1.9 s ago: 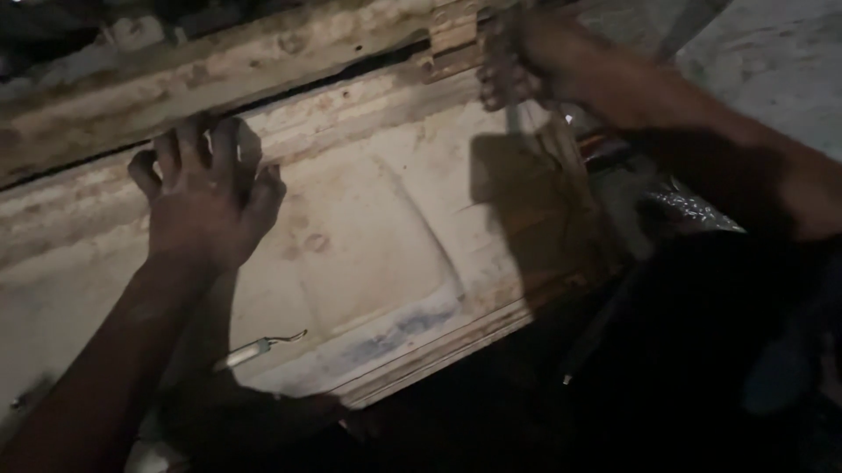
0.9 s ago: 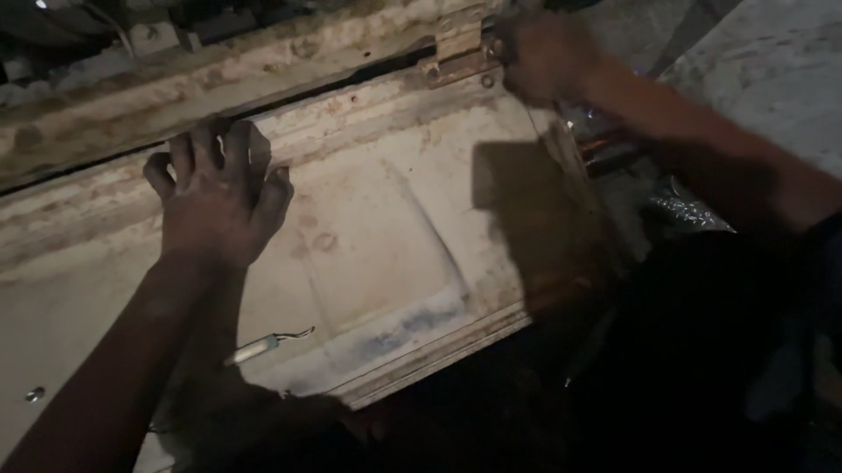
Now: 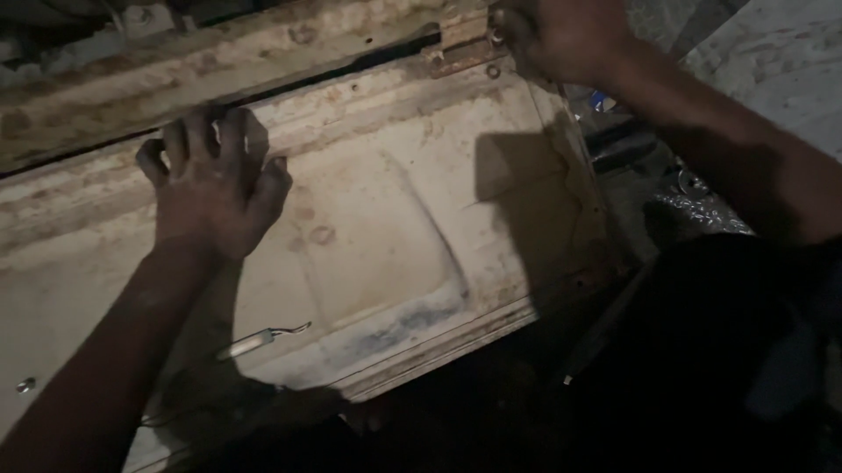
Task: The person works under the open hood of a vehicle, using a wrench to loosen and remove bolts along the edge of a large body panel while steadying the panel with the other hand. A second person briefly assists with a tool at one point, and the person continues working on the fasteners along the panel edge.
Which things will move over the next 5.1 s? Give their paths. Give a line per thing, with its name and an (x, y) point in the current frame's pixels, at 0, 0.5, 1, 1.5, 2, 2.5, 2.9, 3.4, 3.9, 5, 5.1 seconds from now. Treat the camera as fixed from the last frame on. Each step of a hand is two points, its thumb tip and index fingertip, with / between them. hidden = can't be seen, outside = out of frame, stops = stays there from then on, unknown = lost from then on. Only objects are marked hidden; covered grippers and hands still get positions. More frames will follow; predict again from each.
metal wrench: (549, 85) (525, 104) (543, 97) (563, 90) (585, 82) outside (550, 117) (642, 29) hidden (665, 49) (645, 43)
right hand: (501, 27)/(504, 21) (502, 30)/(498, 40) (537, 50)/(541, 46) (489, 36)/(489, 38) (496, 9)/(490, 14) (517, 56)/(492, 22) (512, 40)/(508, 60) (503, 27)/(508, 11) (492, 27)/(493, 15) (519, 59)/(522, 46) (505, 40)/(514, 32)

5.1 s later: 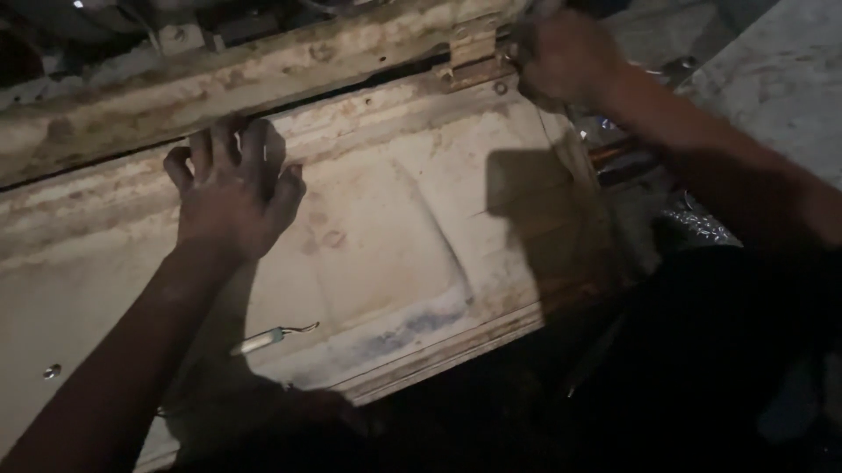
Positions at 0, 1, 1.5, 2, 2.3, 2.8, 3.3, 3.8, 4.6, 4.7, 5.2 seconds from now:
metal wrench: (660, 71) (624, 12) (593, 65) (567, 110) (654, 24) (598, 89) (553, 140) (646, 53) (559, 140) (551, 148) hidden
right hand: (525, 63)/(533, 55) (533, 68)/(510, 39) (534, 82)/(521, 50) (532, 48)/(532, 43) (528, 67)/(515, 40) (526, 69)/(513, 53) (518, 58)/(534, 67) (520, 59)/(509, 34) (511, 85)/(506, 59) (503, 87)/(513, 74) (523, 89)/(526, 73)

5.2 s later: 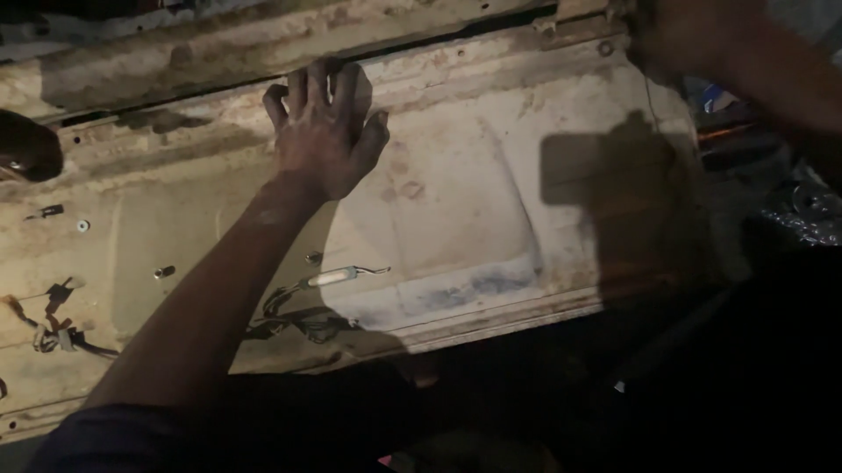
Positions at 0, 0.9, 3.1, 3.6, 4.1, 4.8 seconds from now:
left hand: (382, 123)/(351, 66) (382, 121)/(354, 66) (391, 128)/(358, 74) (395, 131)/(369, 83) (392, 116)/(364, 60) (400, 109)/(375, 58)
right hand: (634, 49)/(641, 30) (631, 53)/(620, 21) unknown

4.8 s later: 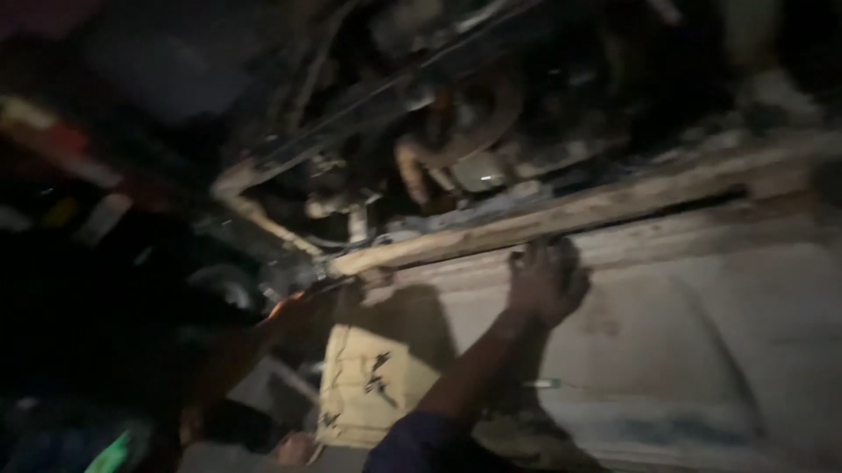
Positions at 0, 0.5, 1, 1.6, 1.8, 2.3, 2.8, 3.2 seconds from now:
left hand: (582, 275)/(563, 240) (563, 281)/(543, 245) (576, 275)/(553, 237) (572, 274)/(550, 233) (573, 275)/(554, 231) (567, 275)/(545, 234) (567, 273)/(547, 231) (561, 280)/(542, 236)

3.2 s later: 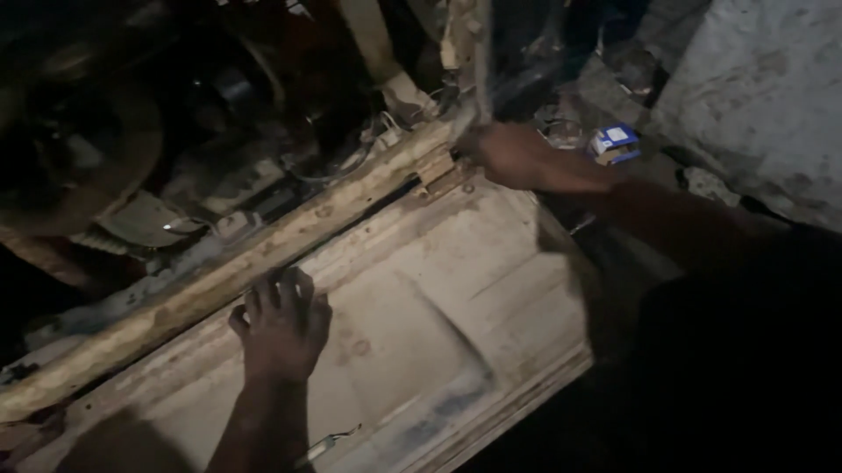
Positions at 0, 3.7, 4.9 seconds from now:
metal wrench: hidden (484, 214) (523, 205)
right hand: (473, 161)/(461, 153) (484, 170)/(497, 177) (475, 161)/(472, 153)

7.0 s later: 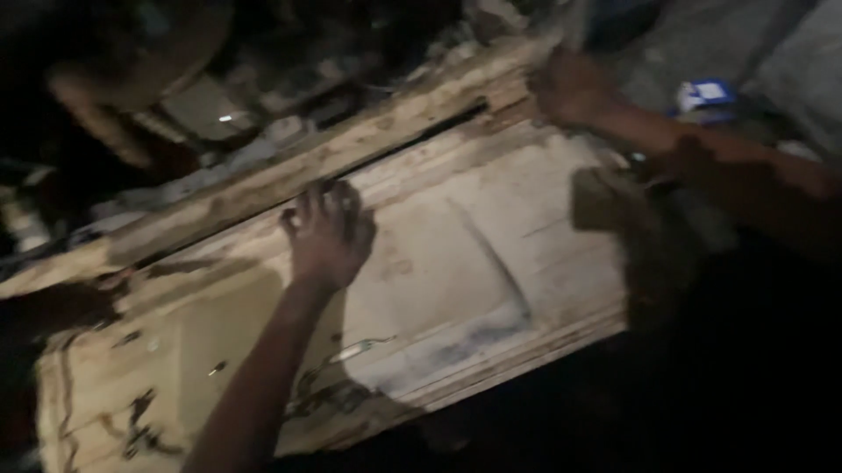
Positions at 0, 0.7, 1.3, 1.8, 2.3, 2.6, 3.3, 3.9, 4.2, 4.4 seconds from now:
metal wrench: hidden (574, 140) hidden hidden (663, 35) (660, 20) (612, 95) (582, 141) (619, 74) (652, 14)
left hand: (369, 218)/(347, 186) (364, 206)/(327, 173) (363, 213)/(337, 183) (363, 209)/(328, 177) (370, 219)/(341, 181) stops
right hand: (546, 98)/(556, 82) (548, 106)/(545, 89) (551, 104)/(528, 78) (528, 95)/(540, 95) (554, 96)/(542, 79) (554, 106)/(537, 84) (568, 89)/(552, 68) (545, 93)/(555, 80) (566, 90)/(549, 65) (567, 94)/(539, 80)

